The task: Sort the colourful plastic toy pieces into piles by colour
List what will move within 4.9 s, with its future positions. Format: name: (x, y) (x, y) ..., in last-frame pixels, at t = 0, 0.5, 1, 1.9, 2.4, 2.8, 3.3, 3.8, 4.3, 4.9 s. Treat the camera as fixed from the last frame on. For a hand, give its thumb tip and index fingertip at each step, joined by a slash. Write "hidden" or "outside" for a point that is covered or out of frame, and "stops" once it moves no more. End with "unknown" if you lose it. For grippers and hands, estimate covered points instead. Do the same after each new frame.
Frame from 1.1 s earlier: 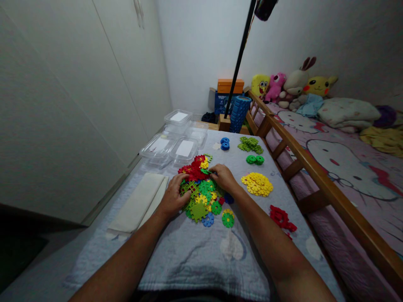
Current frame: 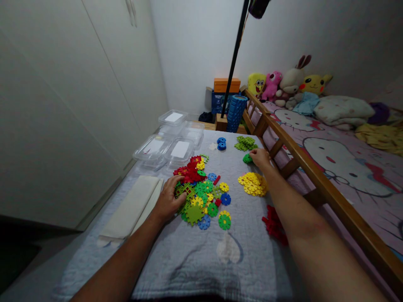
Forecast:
green snowflake disc: (201, 173) (201, 173) (201, 173) (244, 154) (257, 157) (257, 157) (257, 157) (257, 157) hidden hidden
green snowflake disc: (208, 186) (208, 186) (208, 186) (208, 186) (208, 186) (208, 186) (208, 186) (213, 179) (234, 165) (254, 156)
large olive green gear: (195, 214) (195, 214) (195, 214) (195, 214) (195, 214) (195, 214) (195, 214) (195, 213) (193, 199) (193, 199)
left hand: (185, 192)/(185, 179) (185, 192)/(185, 179) (185, 192)/(186, 179) (186, 189)/(186, 180) (186, 189)/(185, 179) (186, 188)/(185, 178) (186, 189)/(185, 178) (194, 227)/(188, 180) (194, 208)/(190, 178) (195, 204)/(191, 181)
right hand: (250, 153)/(249, 155) (245, 160)/(245, 154) (225, 165)/(223, 162) (248, 153)/(245, 154) (261, 157)/(260, 158) (261, 154)/(261, 154) (207, 190)/(204, 181) (214, 182)/(210, 178) (236, 163)/(235, 163) (257, 154)/(259, 154)

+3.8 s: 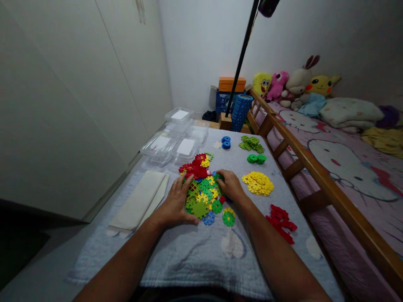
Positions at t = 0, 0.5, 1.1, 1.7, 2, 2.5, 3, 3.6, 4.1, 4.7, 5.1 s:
green snowflake disc: (217, 177) (239, 163) (259, 156) (258, 156) hidden hidden hidden hidden hidden hidden hidden
yellow snowflake disc: (229, 185) (229, 185) (229, 185) (229, 185) (229, 185) (230, 188) (242, 181) (267, 179) hidden hidden hidden
large olive green gear: (200, 209) (198, 196) stops
left hand: (199, 222)/(193, 176) (199, 204)/(196, 175) (200, 201)/(197, 178) (198, 196)/(196, 177) (195, 191)/(196, 177) stops
right hand: (218, 180)/(215, 176) (240, 162)/(239, 162) (262, 154)/(263, 154) (257, 155)/(256, 155) (233, 184)/(228, 180) (232, 186)/(228, 185) (246, 180)/(245, 180) (273, 182)/(269, 181) (264, 180)/(259, 177) (231, 199)/(229, 191) (233, 193)/(233, 195)

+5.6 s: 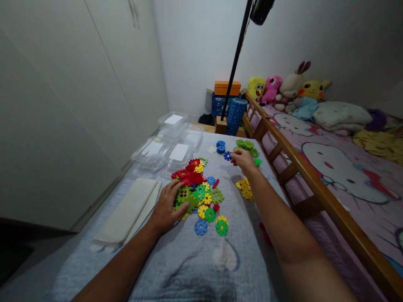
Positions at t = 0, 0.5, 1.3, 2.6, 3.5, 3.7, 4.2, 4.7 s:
dark blue snowflake disc: (227, 156) (223, 151) stops
green snowflake disc: (222, 227) (222, 227) (222, 227) (222, 227) (216, 211) (210, 209) (208, 214) (210, 210)
large olive green gear: (191, 202) (191, 204) (190, 203) (201, 196) (199, 199) stops
left hand: (187, 201)/(185, 183) (187, 201)/(185, 183) (187, 201)/(185, 183) (202, 203)/(200, 178) (204, 221)/(200, 186) (204, 218)/(198, 185) (203, 216)/(199, 187) (197, 206)/(195, 187)
right hand: (229, 156)/(232, 155) (223, 150)/(225, 149) (199, 170)/(198, 160) (213, 207)/(210, 194) (216, 219)/(218, 213) (214, 213)/(213, 204) (213, 215)/(209, 209) (210, 214)/(212, 208)

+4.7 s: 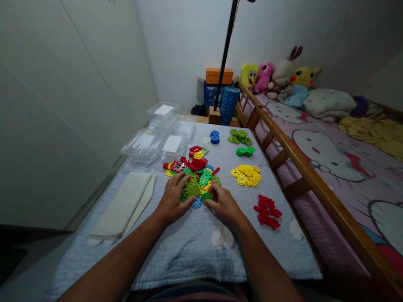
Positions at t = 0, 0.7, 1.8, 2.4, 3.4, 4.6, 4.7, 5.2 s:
yellow snowflake disc: hidden (208, 195) (257, 172) (254, 174) hidden hidden hidden hidden
green snowflake disc: (207, 198) (198, 207) stops
small red connector piece: (214, 188) (214, 188) (214, 188) (214, 188) (217, 185) (271, 216) hidden hidden
right hand: (207, 202)/(208, 196) (209, 196)/(208, 191) (261, 169)/(262, 167) (260, 172)/(259, 172) (218, 187)/(214, 185) (265, 205)/(260, 199) (249, 200)/(244, 194) (220, 175)/(213, 172)

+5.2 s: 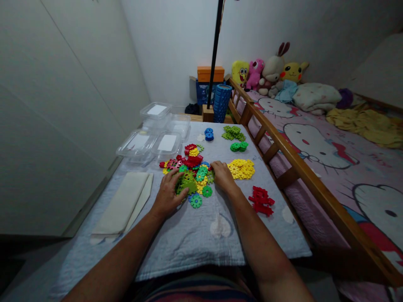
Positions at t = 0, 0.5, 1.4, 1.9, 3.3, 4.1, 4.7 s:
red plastic stick: (211, 167) (231, 176) (241, 192) (247, 201) stops
small olive green gear: (211, 178) (211, 178) (211, 178) (213, 180) (234, 134) (228, 134) hidden
right hand: (216, 170)/(209, 168) (233, 178)/(228, 178) (225, 189)/(220, 184) (211, 186)/(209, 175) (231, 137)/(233, 134) (230, 135)/(228, 135) (225, 147)/(224, 148)

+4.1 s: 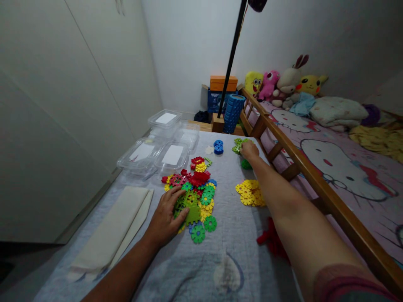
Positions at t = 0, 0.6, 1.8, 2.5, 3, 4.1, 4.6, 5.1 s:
large olive green gear: (193, 214) (193, 214) (232, 167) (239, 148) (239, 148) hidden hidden hidden
olive green square frame piece: hidden hidden (190, 203) (190, 203) (190, 203) (192, 204) (219, 171) (242, 147)
left hand: (187, 207)/(186, 192) (185, 205)/(186, 193) (166, 193)/(170, 185) (170, 193)/(171, 187) (171, 194)/(173, 188) (170, 196)/(173, 188) (173, 195)/(174, 188) (174, 195)/(174, 187)
right hand: (242, 150)/(239, 148) (237, 165)/(235, 166) (236, 169)/(239, 168) (247, 148)/(242, 147) (243, 151)/(240, 152) (193, 207)/(189, 196) (220, 177)/(219, 170) (243, 150)/(243, 148)

